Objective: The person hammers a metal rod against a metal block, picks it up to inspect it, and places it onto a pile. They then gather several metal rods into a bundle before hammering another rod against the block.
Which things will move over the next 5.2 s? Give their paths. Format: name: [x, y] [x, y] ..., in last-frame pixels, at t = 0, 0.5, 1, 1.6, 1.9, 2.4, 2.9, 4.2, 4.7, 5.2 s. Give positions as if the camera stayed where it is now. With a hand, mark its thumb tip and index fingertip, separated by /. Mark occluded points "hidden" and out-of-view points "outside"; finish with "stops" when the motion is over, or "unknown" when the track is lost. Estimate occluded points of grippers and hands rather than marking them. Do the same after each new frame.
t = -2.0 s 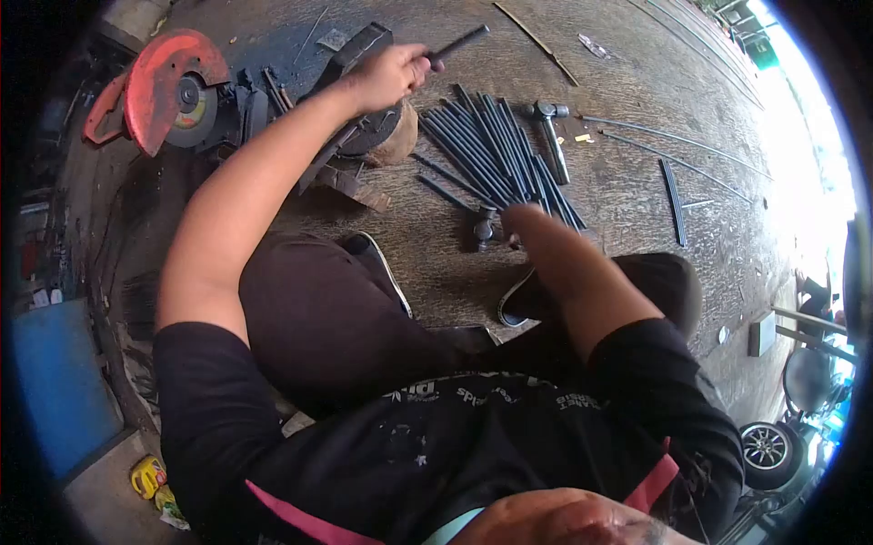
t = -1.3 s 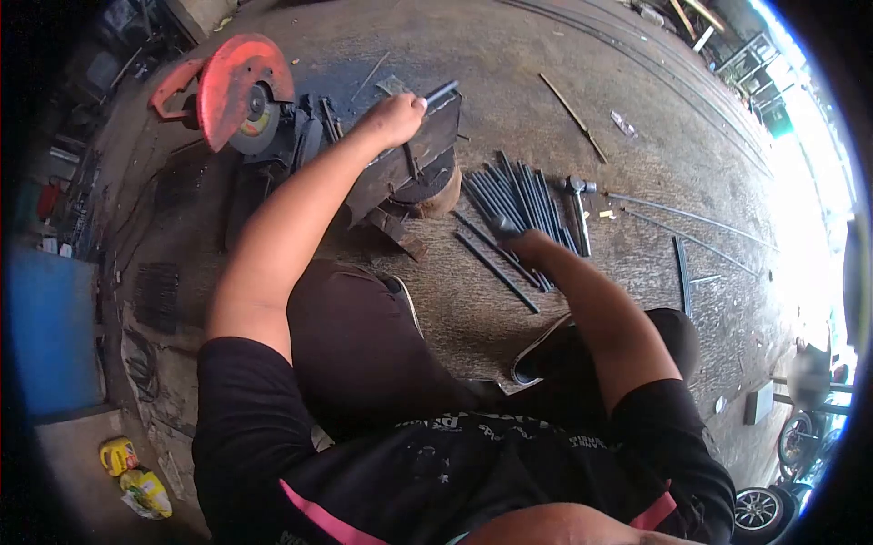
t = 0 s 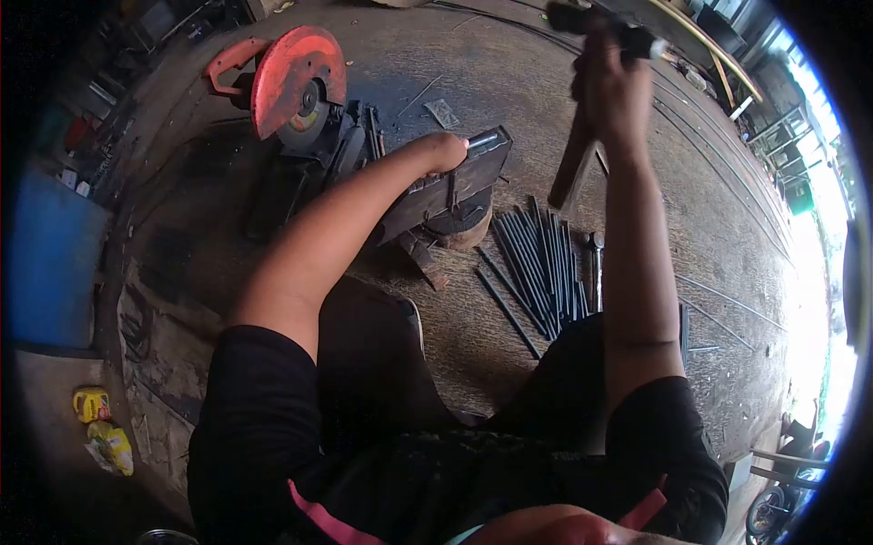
ball-peen hammer with wooden handle: [591, 89] [568, 96] [571, 113] [581, 98] [542, 173] [538, 170] [538, 172] [538, 171] [551, 130] [568, 103]
right hand: [596, 28]/[581, 42] [561, 33]/[556, 53] [553, 57]/[554, 76] [580, 38]/[572, 51] [513, 125]/[527, 130] [509, 124]/[517, 122] [508, 129]/[522, 131] [506, 125]/[517, 126] [531, 83]/[542, 98] [558, 51]/[553, 60]

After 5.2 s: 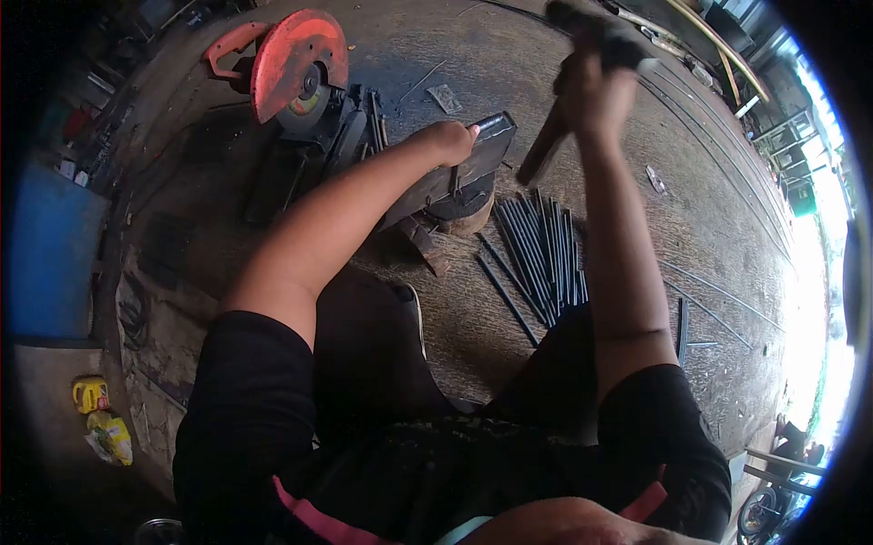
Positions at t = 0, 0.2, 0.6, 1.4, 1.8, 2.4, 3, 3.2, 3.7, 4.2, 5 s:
ball-peen hammer with wooden handle: [577, 90] [546, 142] [541, 154] [557, 100] [562, 149] [558, 151] [563, 138] [606, 89] [599, 92] [566, 125] [563, 118]
right hand: [568, 37]/[563, 47] [517, 83]/[527, 84] [518, 99]/[533, 107] [537, 50]/[541, 56] [541, 87]/[546, 103] [537, 101]/[544, 113] [542, 82]/[548, 100] [614, 24]/[601, 45] [601, 23]/[591, 46] [551, 62]/[555, 69] [541, 66]/[549, 72]

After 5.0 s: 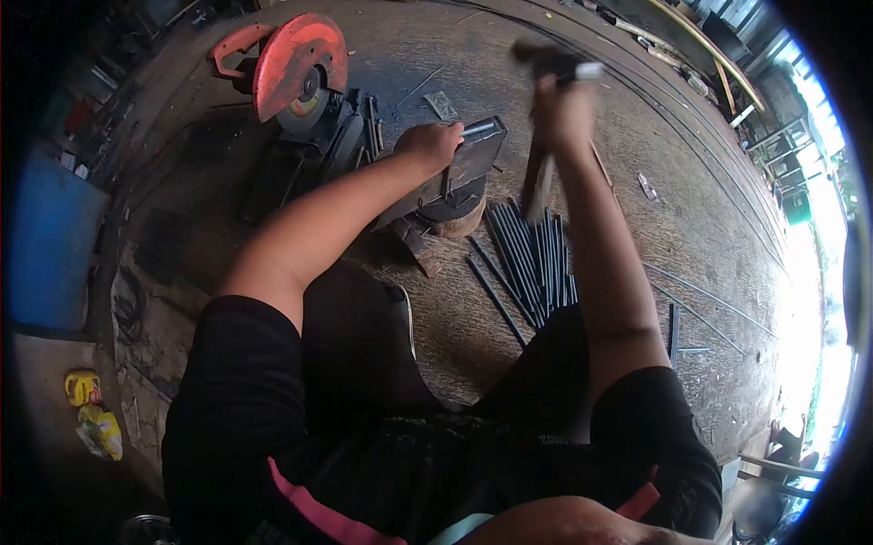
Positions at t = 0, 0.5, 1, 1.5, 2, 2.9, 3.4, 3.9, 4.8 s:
ball-peen hammer with wooden handle: [548, 120] [563, 102] [574, 92] [567, 112] [557, 104] [522, 165] [537, 137] [563, 104] [545, 139]
right hand: [528, 70]/[536, 77] [550, 55]/[550, 59] [574, 34]/[566, 47] [558, 52]/[558, 67] [552, 37]/[550, 60] [495, 119]/[510, 117] [514, 89]/[526, 91] [568, 49]/[558, 73] [522, 82]/[534, 92]

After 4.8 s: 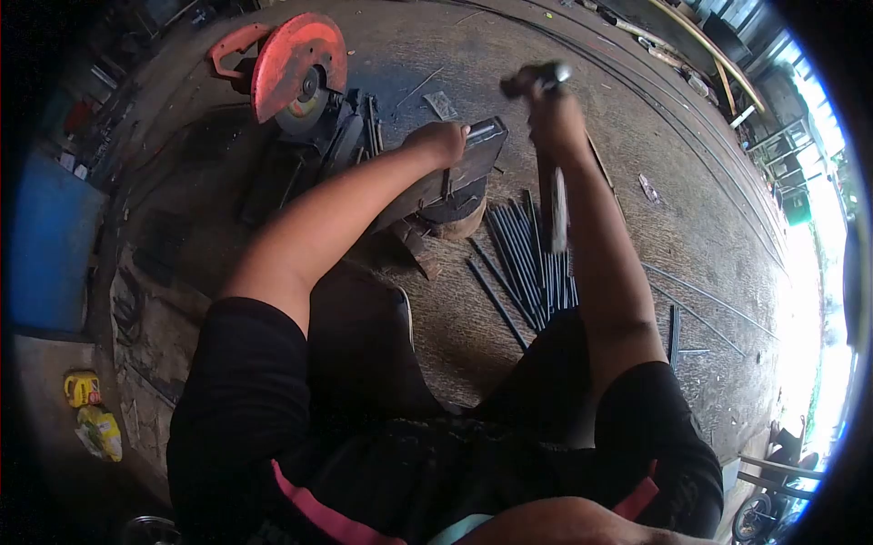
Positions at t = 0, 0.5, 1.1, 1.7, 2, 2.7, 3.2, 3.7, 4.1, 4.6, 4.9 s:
dark metal rod: [475, 129] [470, 133] [475, 131] [469, 131] [476, 132] [473, 131] [465, 131] [469, 134] [473, 133] [469, 136] [387, 143]
ball-peen hammer with wooden handle: [547, 140] [542, 164] [542, 168] [542, 166] [577, 97] [544, 122] [535, 171] [580, 99] [568, 120] [542, 160] [560, 100]
left hand: [466, 129]/[450, 142] [466, 137]/[451, 143] [474, 145]/[459, 147] [458, 137]/[452, 138] [471, 138]/[458, 136] [466, 139]/[458, 132] [457, 134]/[449, 131] [462, 141]/[456, 134] [465, 143]/[457, 141] [457, 142]/[452, 140] [452, 135]/[456, 131]
right hand: [524, 83]/[536, 93] [511, 113]/[522, 118] [515, 120]/[525, 126] [516, 117]/[527, 123] [574, 37]/[570, 52] [534, 67]/[542, 85] [511, 121]/[519, 140] [596, 44]/[584, 59] [554, 61]/[561, 76] [512, 108]/[521, 115] [551, 47]/[555, 53]

